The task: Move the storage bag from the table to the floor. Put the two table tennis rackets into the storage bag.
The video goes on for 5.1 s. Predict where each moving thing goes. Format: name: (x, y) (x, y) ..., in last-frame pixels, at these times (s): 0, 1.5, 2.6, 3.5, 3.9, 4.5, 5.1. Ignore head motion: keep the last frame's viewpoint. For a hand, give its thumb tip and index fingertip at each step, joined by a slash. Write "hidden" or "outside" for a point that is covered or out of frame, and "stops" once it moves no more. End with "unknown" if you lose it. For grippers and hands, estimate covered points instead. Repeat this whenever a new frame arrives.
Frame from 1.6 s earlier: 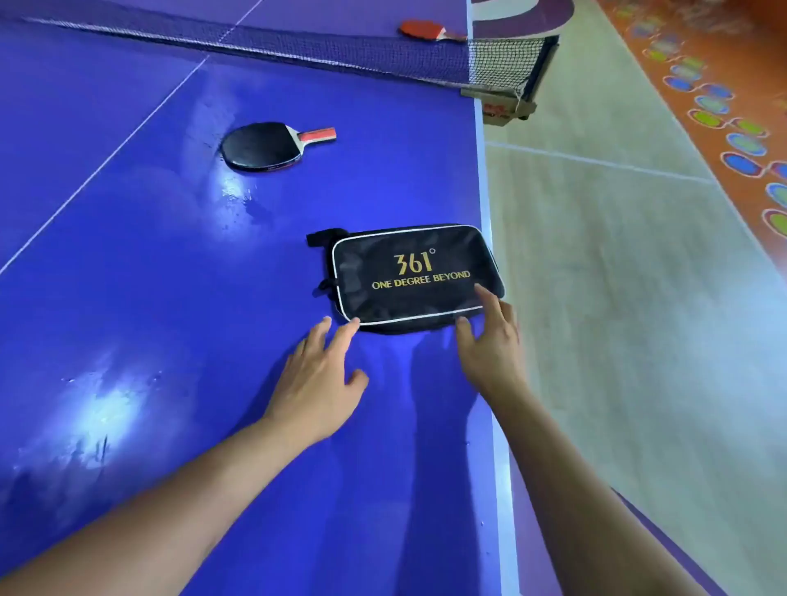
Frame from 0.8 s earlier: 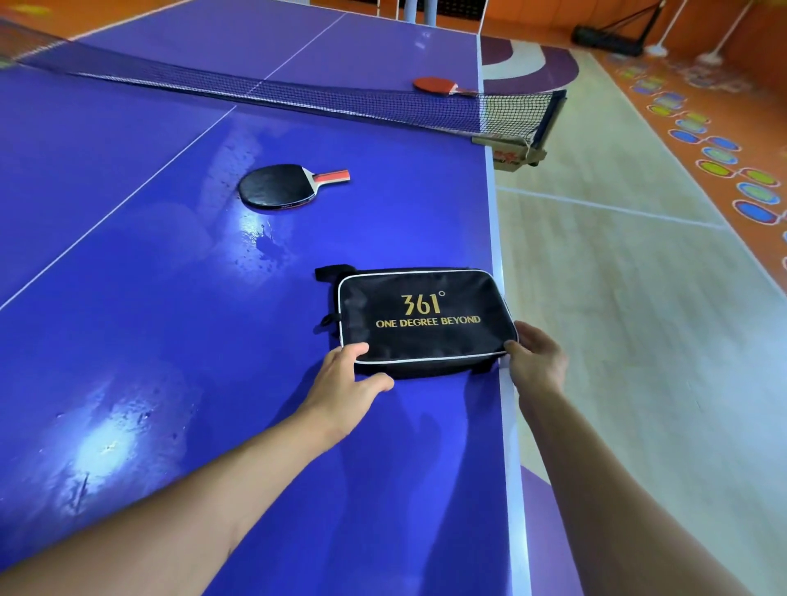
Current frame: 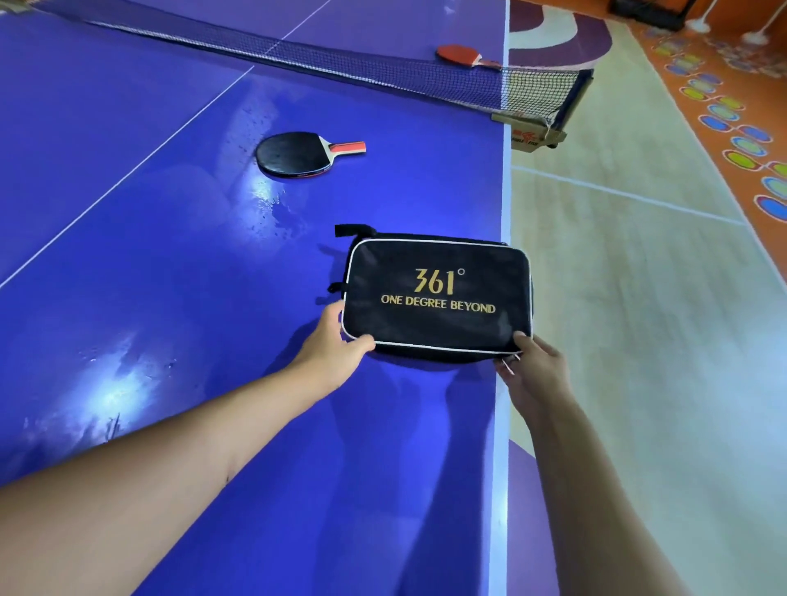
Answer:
black 361° storage bag: (438, 296) outside outside outside hidden hidden hidden
left hand: (368, 337)/(347, 301) outside outside (717, 378)/(695, 350) (629, 194)/(612, 187) (520, 166)/(499, 164) (378, 129)/(362, 141)
right hand: (512, 339)/(502, 334) outside outside (770, 323)/(737, 282) (667, 164)/(642, 144) (534, 108)/(513, 99) (459, 92)/(444, 88)

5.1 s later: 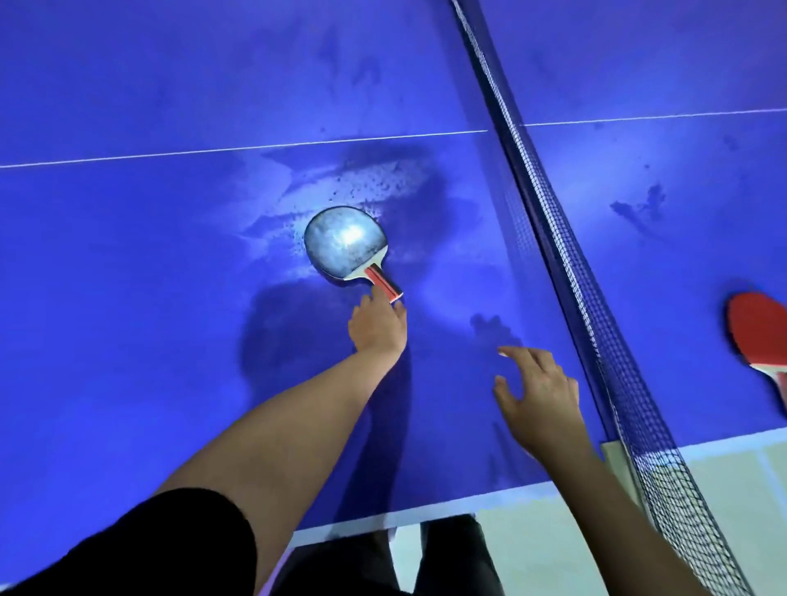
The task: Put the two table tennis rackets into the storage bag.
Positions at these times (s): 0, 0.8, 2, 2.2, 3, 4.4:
black-faced table tennis racket: (350, 249) (356, 253) (627, 299) (623, 295) (475, 320) outside
red-faced table tennis racket: (762, 338) (762, 338) (752, 342) (752, 336) (630, 305) outside
left hand: (399, 304)/(381, 295) (396, 282)/(395, 293) (702, 378)/(688, 378) (707, 375)/(693, 375) (583, 439)/(566, 437) outside
right hand: (500, 384)/(504, 357) (547, 348)/(544, 330) (786, 401)/outside (782, 392)/outside (680, 384)/(682, 384) outside

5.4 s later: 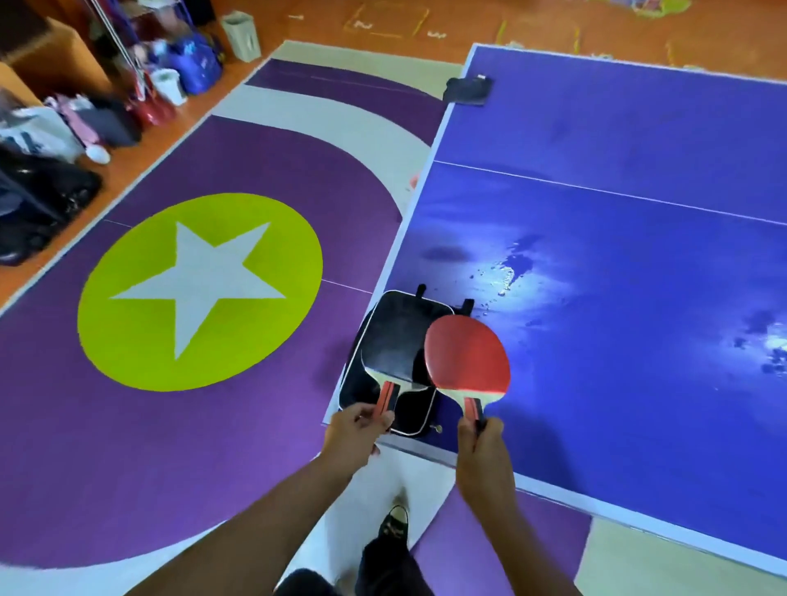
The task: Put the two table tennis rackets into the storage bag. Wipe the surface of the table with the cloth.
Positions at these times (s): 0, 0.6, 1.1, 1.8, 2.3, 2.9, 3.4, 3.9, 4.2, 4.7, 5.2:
black-faced table tennis racket: (398, 349) (376, 389) hidden hidden hidden hidden hidden hidden hidden hidden hidden
red-faced table tennis racket: (469, 366) (405, 364) (406, 360) (406, 360) (406, 360) (406, 360) (406, 360) (406, 360) (406, 360) (406, 360) hidden
left hand: (391, 414)/(383, 418) (342, 445)/(360, 426) (287, 388)/(299, 380) (295, 185)/(305, 178) (328, 95)/(335, 92) (370, 23)/(380, 18) outside outside (458, 1)/(464, 11) (467, 35)/(469, 43) (497, 73)/(498, 80)
right hand: (467, 418)/(473, 436) (382, 417)/(391, 415) (358, 383)/(380, 370) (324, 195)/(343, 178) (359, 110)/(373, 100) (399, 35)/(413, 32) (441, 4)/(453, 1) (467, 10)/(478, 12) (463, 27)/(476, 33) (468, 58)/(476, 67) (478, 88)/(473, 97)

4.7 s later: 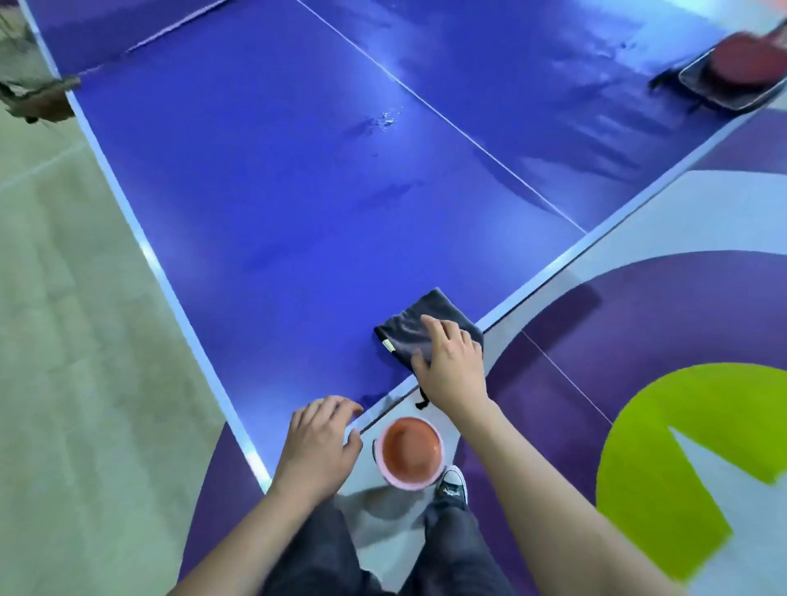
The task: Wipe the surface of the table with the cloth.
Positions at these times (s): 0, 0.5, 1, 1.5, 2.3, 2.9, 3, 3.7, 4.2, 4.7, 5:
dark grey cloth: (428, 333) (431, 333) (458, 310) (575, 225) (420, 342) (297, 436) (291, 439) (321, 365) (434, 296) (548, 222) (556, 214)
left hand: (355, 427)/(361, 412) (340, 352)/(355, 337) (399, 274)/(413, 254) (401, 271)/(418, 249) (400, 270)/(415, 252) (245, 360)/(271, 341) (240, 362)/(266, 344) (289, 297)/(313, 284) (412, 232)/(432, 216) stops
right hand: (421, 351)/(429, 318) (414, 329)/(442, 311) (435, 303)/(469, 288) (558, 217)/(581, 204) (403, 330)/(431, 316) (278, 415)/(306, 400) (269, 418)/(296, 402) (301, 346)/(329, 327) (414, 279)/(442, 265) (525, 207)/(548, 194) (534, 198)/(555, 185)

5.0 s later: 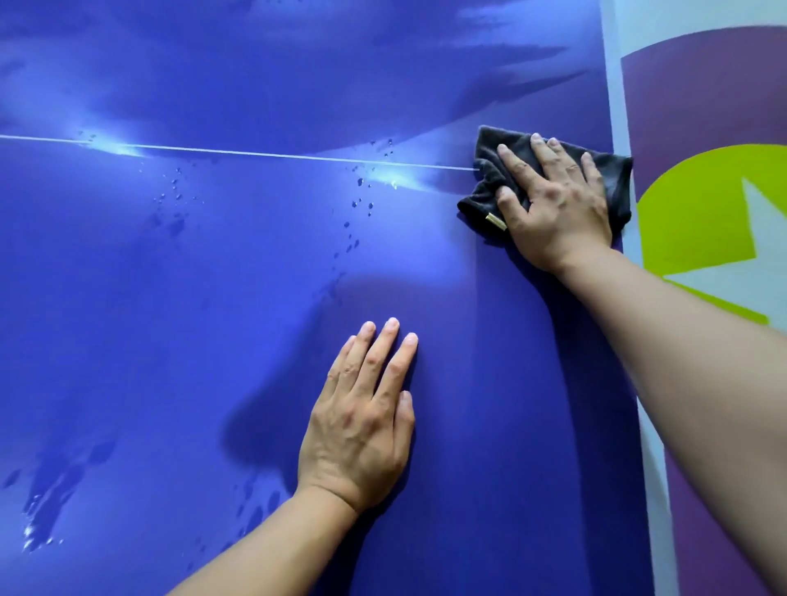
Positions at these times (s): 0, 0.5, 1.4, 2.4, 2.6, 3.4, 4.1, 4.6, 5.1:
dark grey cloth: (548, 187) (505, 337) outside (361, 491) (408, 332) (385, 206) outside outside (184, 567)
left hand: (400, 390)/(404, 336) (404, 380)/(398, 327) outside (188, 525)/(208, 478) (234, 383)/(244, 340) (236, 368)/(252, 331) outside outside outside/(16, 545)
right hand: (505, 188)/(507, 147) (460, 337)/(458, 283) outside (312, 495)/(325, 424) (364, 333)/(376, 281) (348, 212)/(351, 171) outside outside (136, 571)/(146, 495)

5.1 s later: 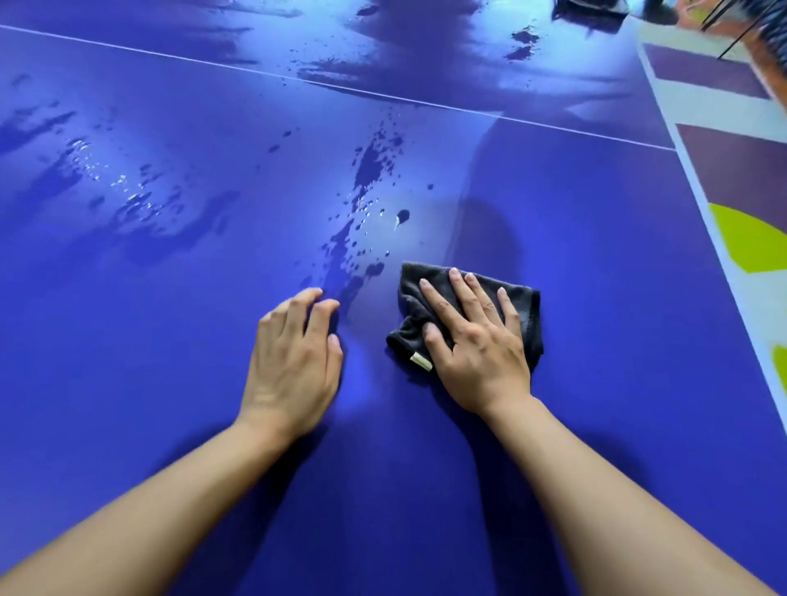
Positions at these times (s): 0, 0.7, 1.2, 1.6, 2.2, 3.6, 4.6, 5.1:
dark grey cloth: (469, 321) (492, 144) (429, 104) (395, 150) (338, 299) (387, 231) (469, 140) (657, 186)
left hand: (327, 336)/(327, 312) (317, 180)/(317, 166) (315, 180)/(316, 164) (315, 174)/(311, 149) (216, 341)/(223, 298) (306, 226)/(313, 198) (382, 187)/(375, 167) (490, 213)/(478, 190)
right hand: (432, 324)/(428, 280) (463, 140)/(473, 120) (403, 108)/(398, 87) (368, 152)/(360, 128) (299, 303)/(298, 262) (354, 229)/(362, 196) (443, 130)/(452, 109) (630, 170)/(646, 154)

